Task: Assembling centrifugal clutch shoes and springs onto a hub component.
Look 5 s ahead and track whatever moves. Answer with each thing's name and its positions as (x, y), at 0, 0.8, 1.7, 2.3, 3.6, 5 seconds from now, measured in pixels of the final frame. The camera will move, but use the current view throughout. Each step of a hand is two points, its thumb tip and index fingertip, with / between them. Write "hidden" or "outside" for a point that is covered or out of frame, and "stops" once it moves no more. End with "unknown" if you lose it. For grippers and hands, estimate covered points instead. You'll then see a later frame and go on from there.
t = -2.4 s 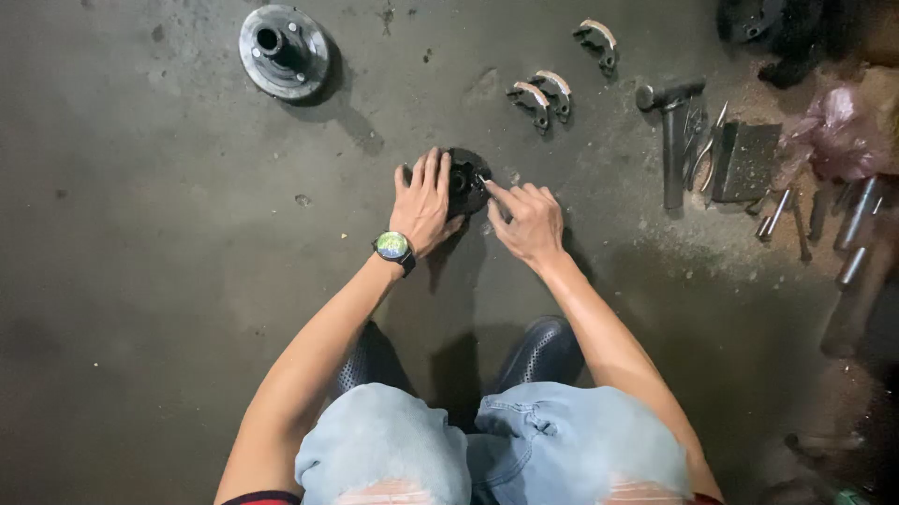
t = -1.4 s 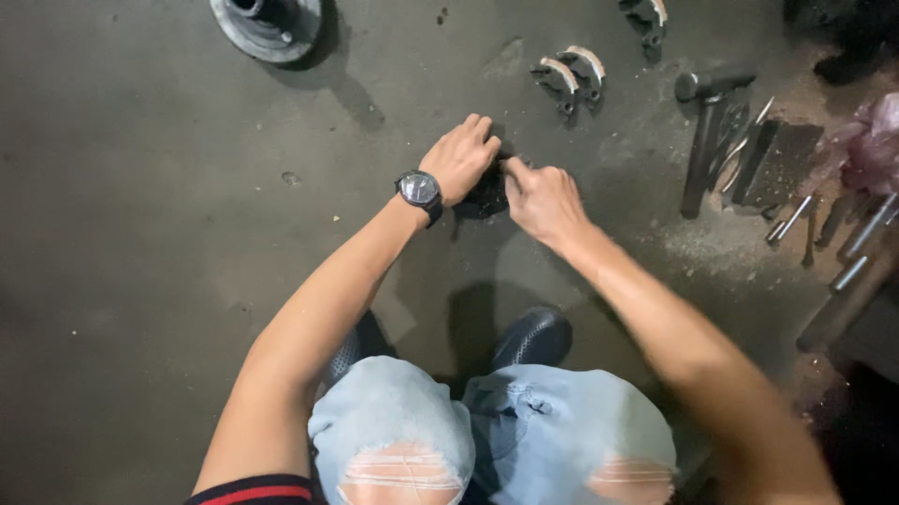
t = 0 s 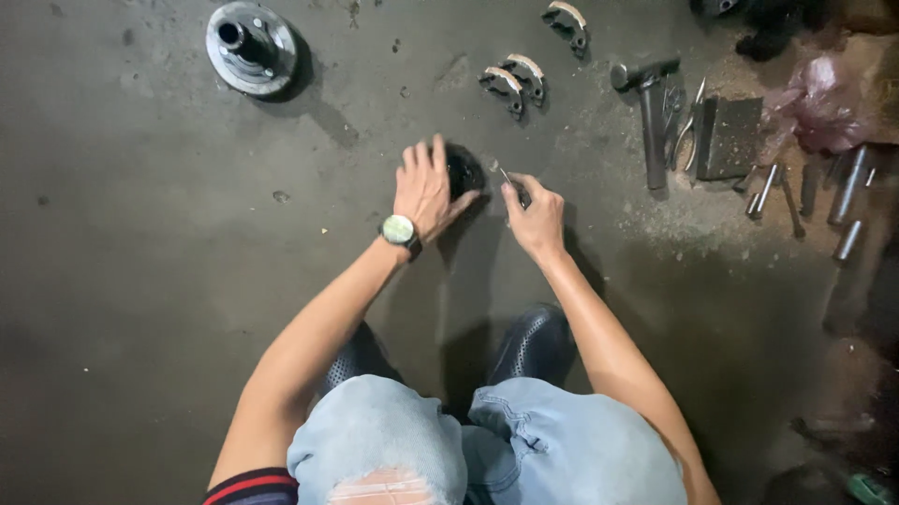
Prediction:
black round clutch hub plate: (458, 173) (467, 189) (461, 187) (460, 185) (464, 174) (481, 181)
metal pick with thick black handle: (507, 180) (476, 170) (510, 175) (509, 178) (480, 157) (522, 172)
left hand: (471, 214)/(446, 141) (460, 190)/(448, 153) (450, 178)/(450, 166) (399, 135)/(422, 92) (464, 210)/(446, 139) (464, 167)/(470, 155)
right hand: (505, 186)/(509, 177) (484, 187)/(476, 169) (504, 164)/(495, 162) (507, 175)/(511, 175) (483, 167)/(482, 157) (530, 160)/(522, 162)

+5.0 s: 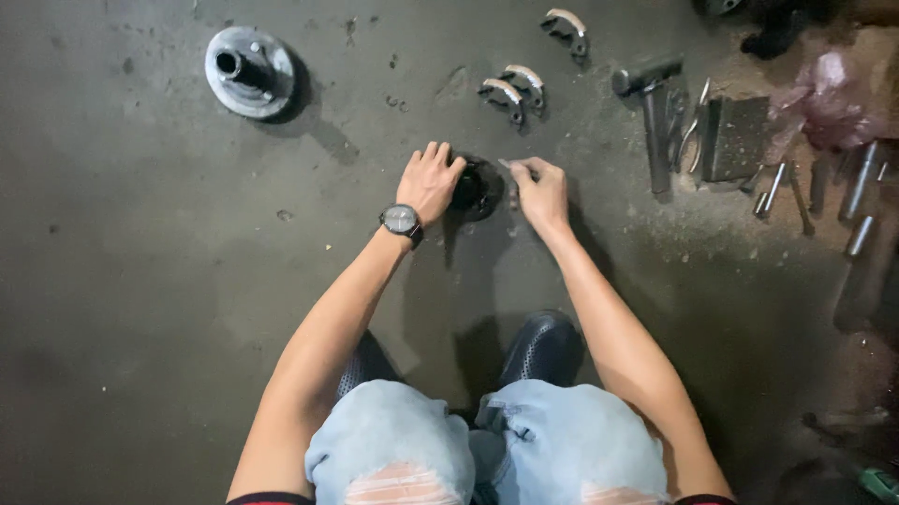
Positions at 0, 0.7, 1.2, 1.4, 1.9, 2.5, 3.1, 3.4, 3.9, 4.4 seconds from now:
black round clutch hub plate: (472, 188) (453, 178) (456, 188) (458, 192) (461, 190) (461, 190) (461, 173) (464, 166) stops
metal pick with thick black handle: (514, 175) (459, 163) (477, 222) (478, 232) (568, 198) stops
needle-nose pliers: (694, 130) (694, 130) (694, 130) (694, 130) (694, 130) (612, 178) (515, 235) (500, 213) (486, 201) (484, 212)
left hand: (451, 176)/(456, 164) (447, 163)/(440, 150) (453, 161)/(438, 157) (463, 158)/(455, 147) (409, 124)/(408, 116) (448, 186)/(445, 142) (446, 222)/(436, 139) (450, 217)/(427, 137) (453, 221)/(430, 141) (454, 223)/(435, 148)
right hand: (515, 165)/(508, 167) (471, 165)/(468, 157) (472, 165)/(466, 168) (478, 176)/(472, 178) (695, 123)/(696, 122) (738, 93)/(776, 75) (497, 253)/(492, 250) (495, 235)/(502, 237) (488, 224)/(493, 226) (479, 242)/(489, 243)

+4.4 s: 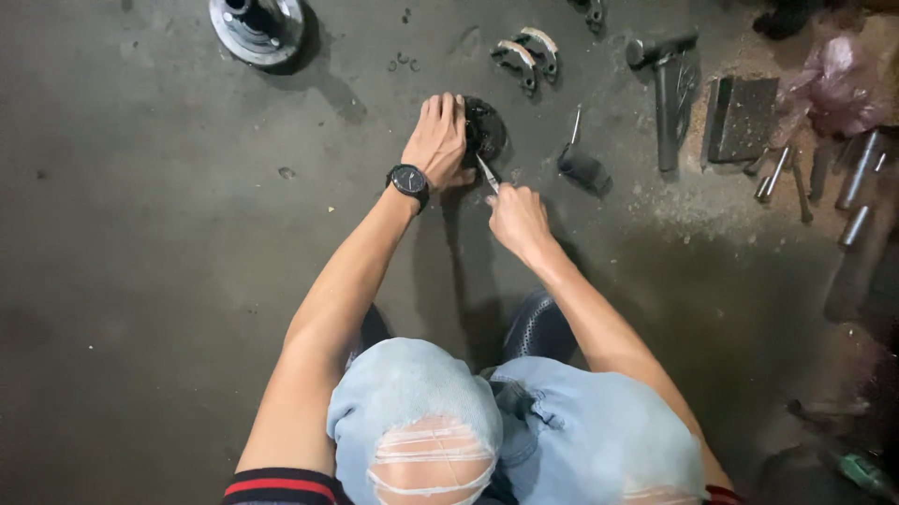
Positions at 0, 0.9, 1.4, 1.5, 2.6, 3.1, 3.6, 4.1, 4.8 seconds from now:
black round clutch hub plate: (476, 132) (463, 133) (448, 132) (450, 129) (463, 119) (445, 128) (440, 137) (436, 138) (443, 143)
needle-nose pliers: (490, 177) (476, 173) (496, 199) (493, 181) (481, 163) (479, 184) (538, 155) stops
metal hammer: (664, 86) (664, 86) (664, 86) (664, 86) (664, 86) (664, 86) (640, 80) (491, 151) (603, 100)
left hand: (467, 178)/(454, 96) (462, 179)/(448, 96) (432, 187)/(439, 84) (453, 179)/(423, 85) (453, 166)/(431, 83) (447, 169)/(428, 89) (452, 177)/(442, 98) (450, 175)/(422, 91) (450, 185)/(426, 102)
right hand: (490, 199)/(499, 202) (479, 191)/(489, 196) (497, 219)/(496, 221) (496, 201)/(497, 204) (485, 184)/(498, 188) (493, 192)/(497, 201) (644, 120)/(665, 105) (488, 190)/(500, 152) (592, 139)/(619, 110)

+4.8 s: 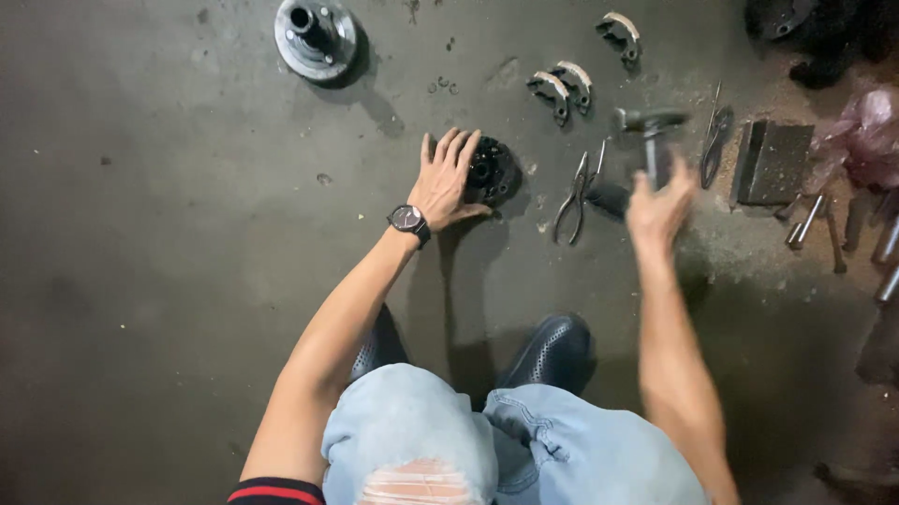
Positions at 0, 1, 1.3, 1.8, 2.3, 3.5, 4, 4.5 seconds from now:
black round clutch hub plate: (486, 170) (482, 175) (482, 175) (495, 164) (493, 168) (498, 197) (508, 170) (516, 155)
metal hammer: (655, 140) (681, 160) (681, 160) (686, 136) (513, 175) (676, 174) stops
left hand: (489, 213)/(475, 131) (417, 152)/(410, 150) (426, 105)/(438, 93) (499, 208)/(473, 126) (497, 212)/(485, 126) (474, 224)/(469, 223) (484, 181)/(471, 175) (493, 175)/(484, 171)
right hand: (640, 179)/(672, 153) (494, 107)/(496, 96) (485, 95)/(484, 87) (671, 162)/(695, 160) (517, 210)/(523, 171) (529, 206)/(535, 180) (521, 167)/(525, 154) (537, 172)/(551, 161)

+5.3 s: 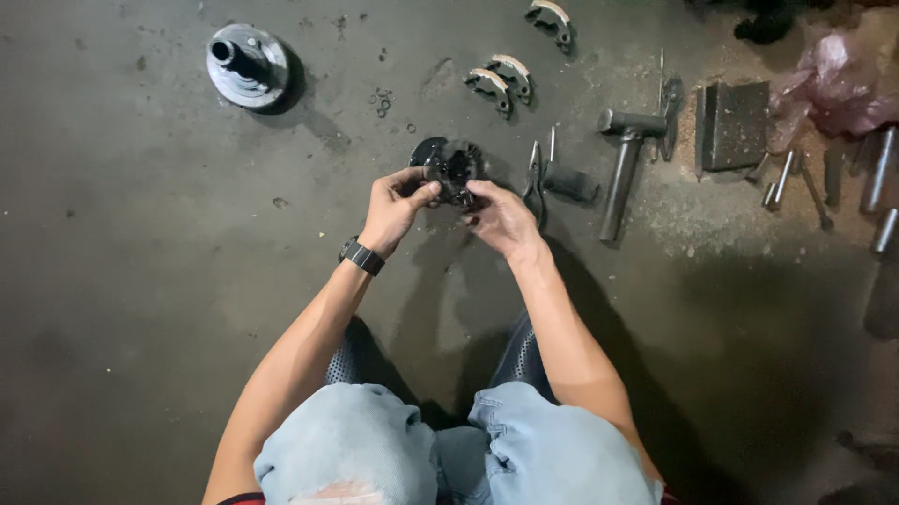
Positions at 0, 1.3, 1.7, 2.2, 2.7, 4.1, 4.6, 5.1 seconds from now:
dark worn clutch shoe: (440, 180) (422, 189) (414, 189) (352, 229) stops
left hand: (436, 185)/(438, 175) (446, 187)/(440, 177) (428, 196)/(417, 178) (454, 178)/(451, 162) (436, 167)/(427, 166) (428, 188)/(409, 160) (425, 186)/(427, 167) (417, 198)/(422, 172)
right hand: (477, 183)/(470, 182) (465, 197)/(470, 180) (479, 181)/(486, 168) (477, 163)/(476, 152) (462, 158)/(463, 142) (453, 190)/(463, 166) (462, 196)/(466, 152) (458, 201)/(467, 178)

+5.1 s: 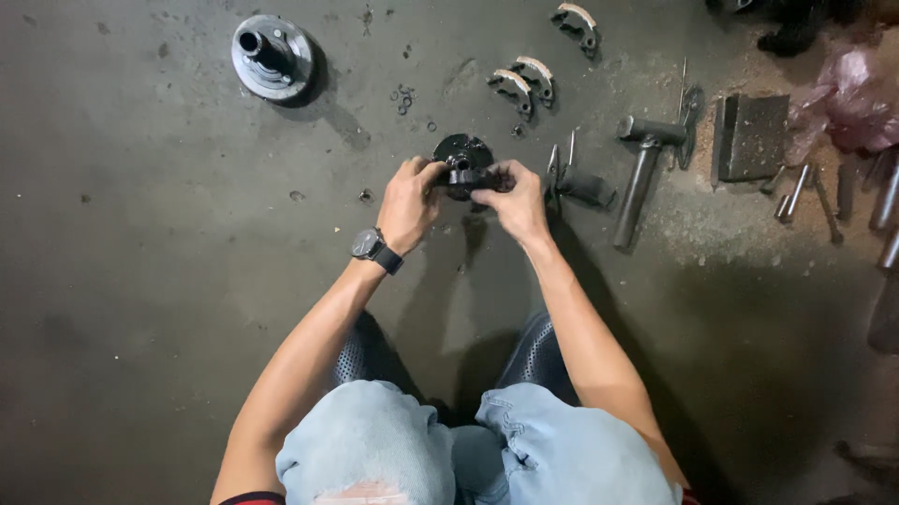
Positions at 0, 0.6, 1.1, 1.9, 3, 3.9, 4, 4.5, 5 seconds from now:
dark worn clutch shoe: (447, 175) (444, 174) (397, 138) (375, 137) stops
dark worn clutch shoe: (482, 180) (488, 173) (512, 163) (449, 156) (498, 190) (422, 154) (425, 152) (441, 163) (431, 158)
thin metal rod: (683, 91) (683, 91) (683, 91) (683, 91) hidden (470, 194) (469, 191) (467, 175) (526, 150)
left hand: (437, 191)/(444, 165) (451, 173)/(438, 164) (410, 156)/(405, 122) (444, 145)/(445, 149) (492, 185)/(509, 162) (433, 162)/(428, 161) (435, 160)/(427, 159) (439, 165)/(443, 170) (432, 170)/(435, 150)
right hand: (476, 196)/(487, 173) (485, 180)/(484, 159) (512, 166)/(518, 158) (701, 120)/(705, 118) (779, 85)/(784, 78) (479, 204)/(479, 194) (471, 203)/(470, 192) (477, 190)/(467, 158) (533, 156)/(533, 144)

